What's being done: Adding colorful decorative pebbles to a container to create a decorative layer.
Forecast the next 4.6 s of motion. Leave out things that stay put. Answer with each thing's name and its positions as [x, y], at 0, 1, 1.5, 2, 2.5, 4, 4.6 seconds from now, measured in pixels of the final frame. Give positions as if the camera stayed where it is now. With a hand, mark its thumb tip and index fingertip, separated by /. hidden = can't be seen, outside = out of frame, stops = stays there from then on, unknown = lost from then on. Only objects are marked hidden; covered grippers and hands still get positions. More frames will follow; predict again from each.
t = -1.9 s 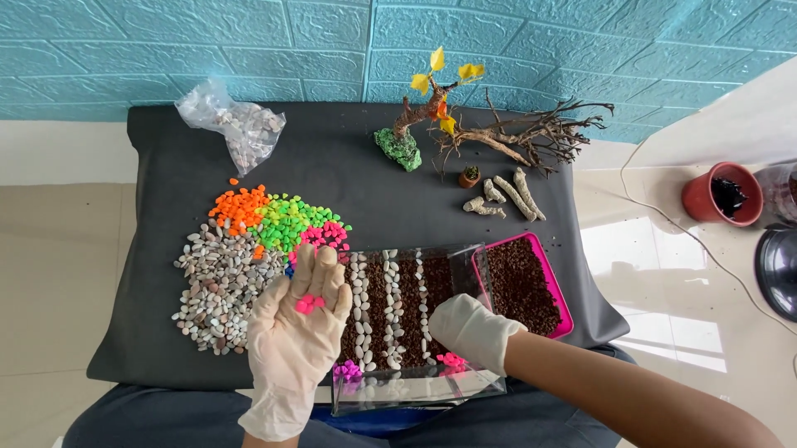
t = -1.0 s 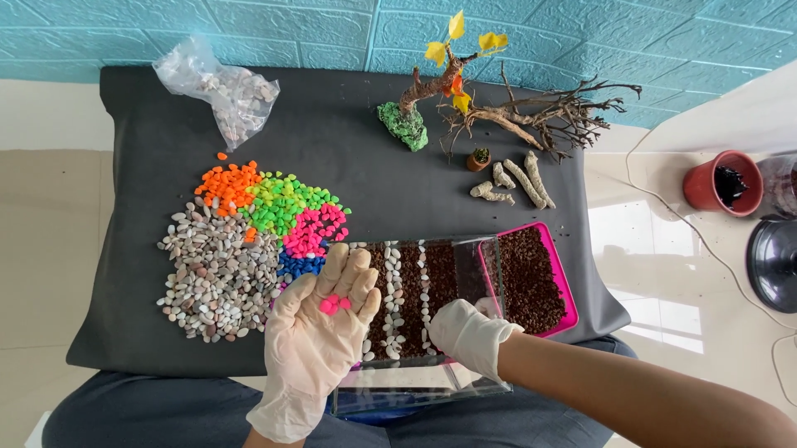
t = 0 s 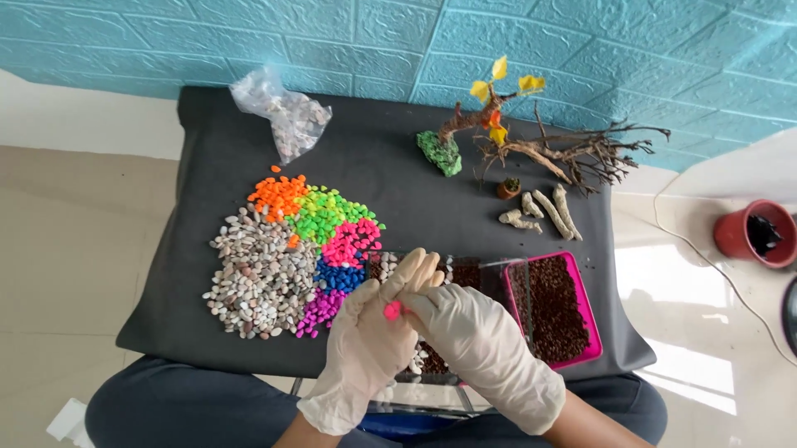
left hand: [376, 289]/[419, 256] [382, 276]/[425, 249] [382, 275]/[424, 248] [388, 275]/[433, 249] [384, 274]/[428, 249] [377, 266]/[424, 246] [371, 271]/[418, 246]
right hand: [416, 315]/[405, 299] [496, 363]/[494, 363] [494, 340]/[491, 339] [415, 302]/[406, 291] [446, 315]/[451, 312] [482, 319]/[476, 311] [404, 316]/[387, 296]

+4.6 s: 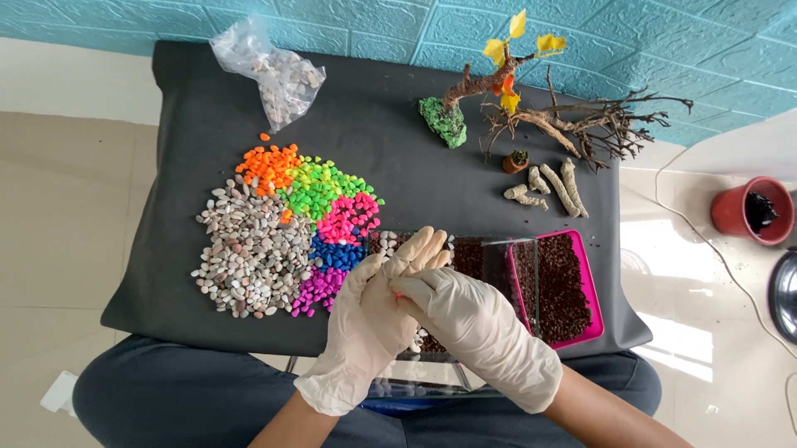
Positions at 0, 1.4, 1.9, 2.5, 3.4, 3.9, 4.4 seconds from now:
handful of pink pebbles: [398, 295] hidden hidden [471, 348] stops
left hand: [376, 260]/[428, 234] [378, 253]/[428, 229] [378, 254]/[427, 229] [379, 254]/[428, 229] [383, 263]/[428, 240] [281, 313]/[282, 332] [268, 261]/[289, 254]
right hand: [411, 309]/[393, 288] [485, 339]/[474, 334] [475, 337]/[464, 331] [485, 334]/[470, 327] [496, 343]/[479, 333] [519, 273]/[557, 237] [514, 283]/[535, 244]

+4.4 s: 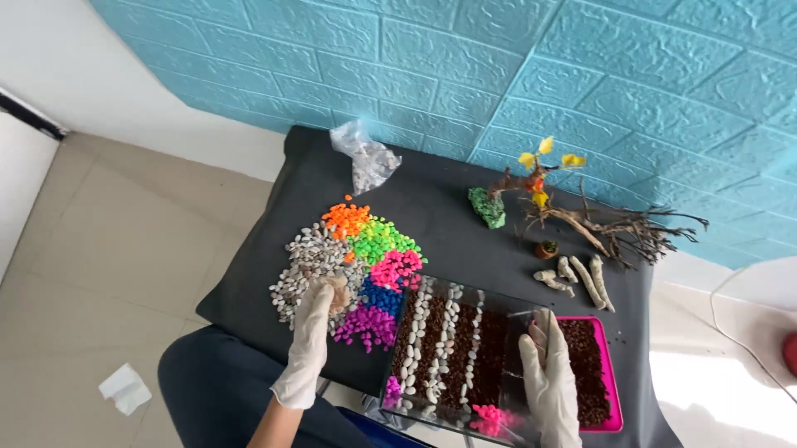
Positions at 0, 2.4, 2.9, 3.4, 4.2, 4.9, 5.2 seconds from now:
left hand: [327, 287]/[343, 285] [328, 241]/[330, 227] [355, 228]/[361, 217] [350, 227]/[353, 217] [347, 216]/[348, 215] [352, 219]/[350, 216] [337, 204]/[342, 198]

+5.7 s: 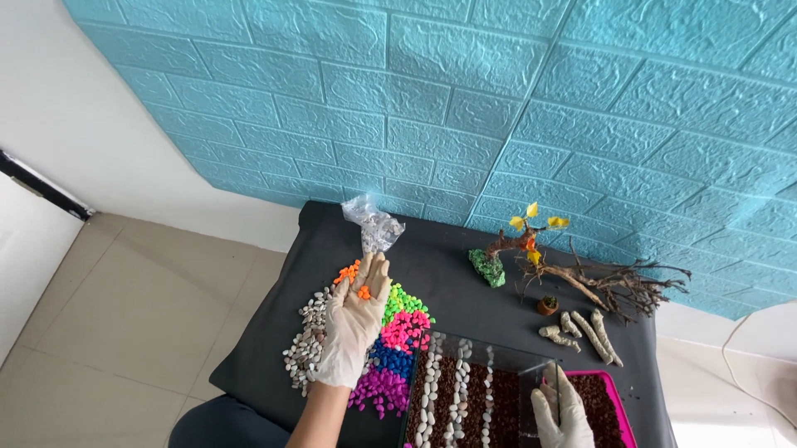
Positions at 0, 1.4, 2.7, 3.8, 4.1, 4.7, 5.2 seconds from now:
handful of orange pebbles: [364, 292] [428, 366] [374, 367] [378, 336] [354, 327] [375, 336] [380, 345]
single orange pebble: hidden hidden [558, 410] [497, 403] [482, 401] [490, 370] [495, 350]
left hand: [347, 281]/[367, 255] [412, 345]/[450, 326] [372, 351]/[378, 346] [377, 317]/[389, 308] [347, 310]/[360, 293] [367, 318]/[382, 303] [374, 324]/[397, 313]
right hand: [538, 399]/[552, 372] [438, 380]/[434, 361] [554, 426]/[559, 415] [488, 422]/[488, 406] [478, 412]/[473, 404] [487, 373]/[470, 375] [456, 382]/[455, 387]

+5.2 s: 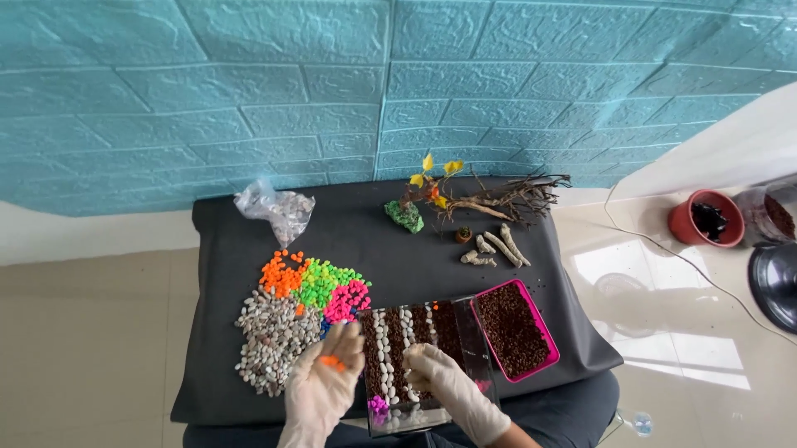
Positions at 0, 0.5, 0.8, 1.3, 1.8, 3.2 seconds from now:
handful of orange pebbles: [333, 363] [329, 328] [275, 276] [356, 301] [447, 322] hidden
left hand: [320, 347]/[339, 326] [332, 317]/[344, 312] [280, 283]/[289, 275] [361, 305]/[361, 304] [445, 329]/[445, 314] [456, 310]/[457, 316]
right hand: [412, 356]/[411, 360] [447, 357]/[430, 351] [488, 357]/[478, 350] [501, 363]/[496, 350] [495, 364]/[486, 350] [489, 362]/[480, 349]

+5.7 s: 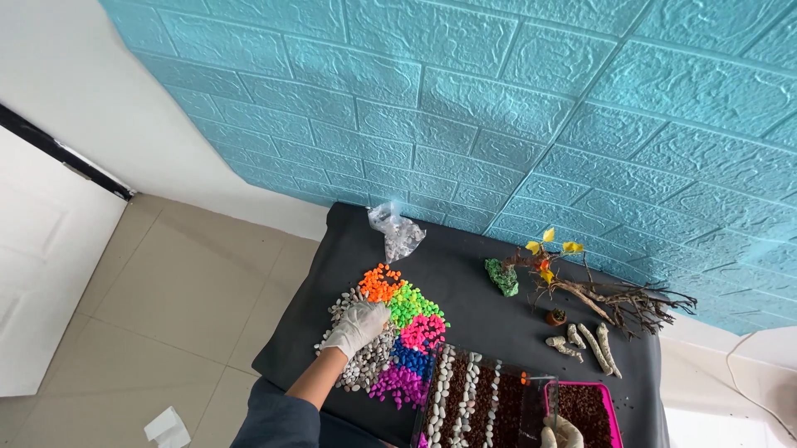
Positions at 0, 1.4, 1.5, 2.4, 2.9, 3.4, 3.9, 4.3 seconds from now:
handful of orange pebbles: hidden hidden hidden [374, 276] [375, 277] [378, 274] [486, 361] [514, 382]
left hand: [379, 316]/[377, 315] [379, 291]/[371, 289] [374, 289]/[372, 286] [375, 285]/[374, 276] [374, 287]/[375, 280] [379, 279]/[381, 275] [485, 368]/[483, 361] [514, 381]/[514, 380]

